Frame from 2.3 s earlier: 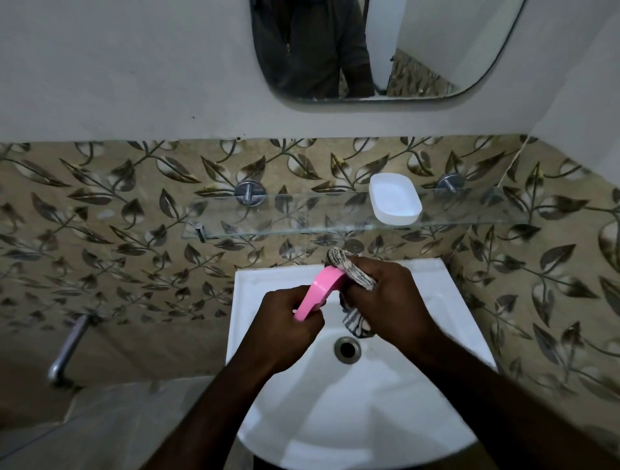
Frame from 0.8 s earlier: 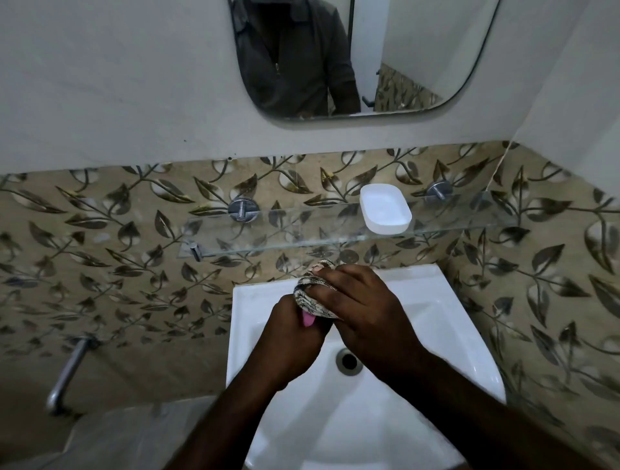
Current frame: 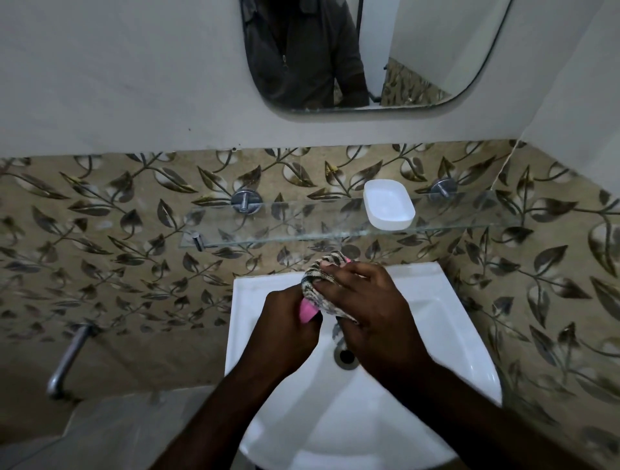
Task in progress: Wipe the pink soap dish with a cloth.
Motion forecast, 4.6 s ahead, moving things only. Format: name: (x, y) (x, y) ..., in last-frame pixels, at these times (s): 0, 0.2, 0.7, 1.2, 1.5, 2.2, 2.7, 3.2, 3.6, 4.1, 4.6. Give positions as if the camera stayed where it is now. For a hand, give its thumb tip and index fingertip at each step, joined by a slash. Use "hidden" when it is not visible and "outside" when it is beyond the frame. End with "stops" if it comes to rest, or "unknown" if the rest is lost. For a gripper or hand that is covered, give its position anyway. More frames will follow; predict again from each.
pink slotted soap dish base: (310, 306) (324, 298) (332, 295) (330, 293) (326, 290) (318, 285) (273, 254) (293, 284) (296, 298) (305, 339) (305, 335)
black and white checked cloth: (325, 286) (358, 276) (364, 295) (354, 281) (323, 291) (354, 290) (324, 340) (337, 283) (292, 321) (301, 304) (307, 304)
left hand: (311, 305)/(320, 312) (315, 314)/(324, 309) (328, 312)/(335, 312) (342, 308)/(342, 311) (323, 303)/(334, 305) (330, 286)/(333, 277) (280, 248)/(265, 229) (286, 267)/(287, 229) (272, 256)/(324, 275) (290, 264)/(329, 276) (292, 262)/(329, 273)
right hand: (350, 303)/(316, 271) (363, 278)/(345, 278) (355, 281)/(351, 274) (354, 281)/(339, 262) (353, 300)/(320, 278) (346, 280)/(337, 280) (315, 330)/(317, 338) (334, 278)/(339, 245) (313, 331)/(285, 314) (320, 311)/(293, 299) (330, 318)/(301, 306)

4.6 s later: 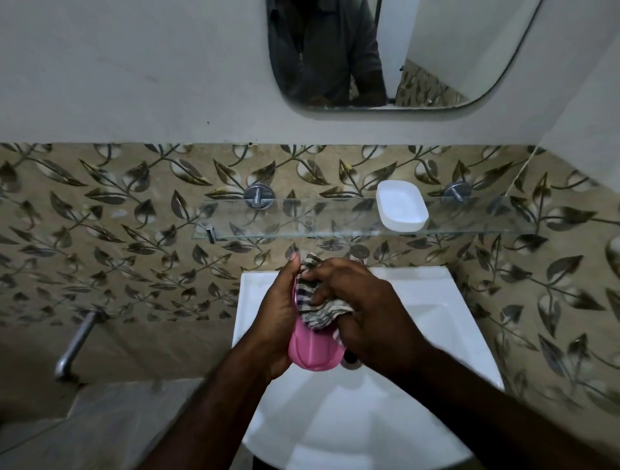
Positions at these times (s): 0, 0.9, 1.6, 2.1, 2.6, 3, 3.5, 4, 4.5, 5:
pink slotted soap dish base: (315, 331) (306, 292) (281, 282) (297, 300) (307, 307) (308, 314) (302, 311) (300, 307) (291, 300) (351, 307)
black and white checked cloth: (319, 300) (334, 281) (307, 335) (306, 313) (317, 291) (320, 289) (323, 293) (330, 316) (303, 327) (371, 284)
left hand: (305, 258)/(341, 271) (286, 241)/(314, 241) (253, 243)/(279, 234) (282, 255)/(315, 256) (285, 255)/(328, 272) (287, 260)/(326, 275) (281, 257)/(317, 274) (286, 256)/(313, 269) (271, 251)/(307, 276) (348, 249)/(375, 266)
right hand: (342, 316)/(313, 302) (326, 272)/(321, 262) (294, 303)/(297, 307) (300, 308)/(286, 300) (314, 294)/(305, 278) (318, 286)/(303, 269) (316, 291)/(306, 277) (318, 288)/(313, 283) (302, 329)/(279, 315) (365, 269)/(359, 269)

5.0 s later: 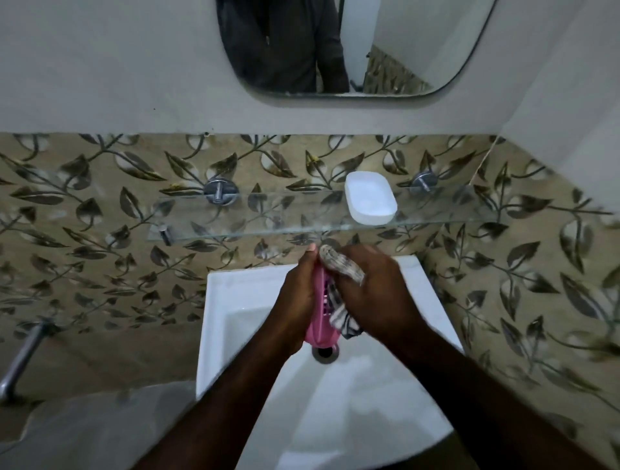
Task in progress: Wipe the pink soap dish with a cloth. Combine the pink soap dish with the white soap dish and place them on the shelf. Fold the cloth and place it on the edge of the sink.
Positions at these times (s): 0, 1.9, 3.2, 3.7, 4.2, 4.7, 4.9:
pink slotted soap dish base: (322, 305) (302, 213) hidden (275, 210) (229, 235) (246, 234) (246, 234)
white soap dish lid with floral print: (370, 198) (391, 185) hidden (294, 200) (241, 203) stops
black and white checked cloth: (341, 281) hidden (436, 202) stops
left hand: (317, 246)/(345, 261) (273, 165)/(312, 179) unknown
right hand: (335, 266)/(328, 267) (431, 177)/(426, 143) unknown

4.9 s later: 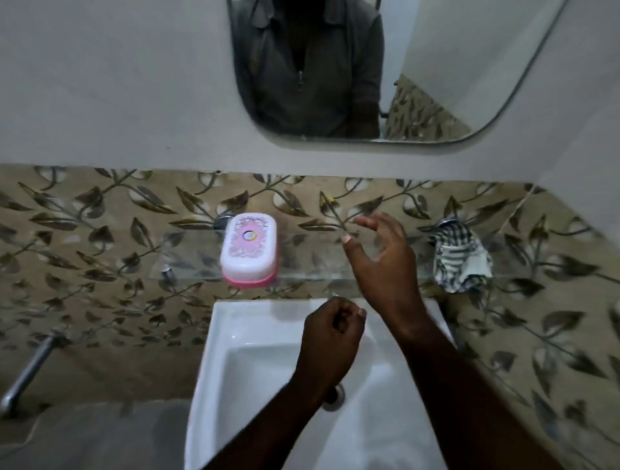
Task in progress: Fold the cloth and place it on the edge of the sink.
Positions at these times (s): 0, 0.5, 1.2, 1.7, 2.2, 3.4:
black and white checked cloth: (460, 257) (454, 259) (455, 336) (443, 366) (430, 365) (433, 331)
left hand: (358, 308)/(357, 319) (430, 285)/(426, 285) (445, 312)/(454, 317) (457, 370)/(450, 356) (409, 342)/(422, 358) (412, 334)/(417, 314)
right hand: (346, 234)/(352, 218) (452, 297)/(459, 262) (493, 315)/(457, 309) (450, 340)/(437, 343) (445, 345)/(434, 356) (448, 325)/(454, 320)

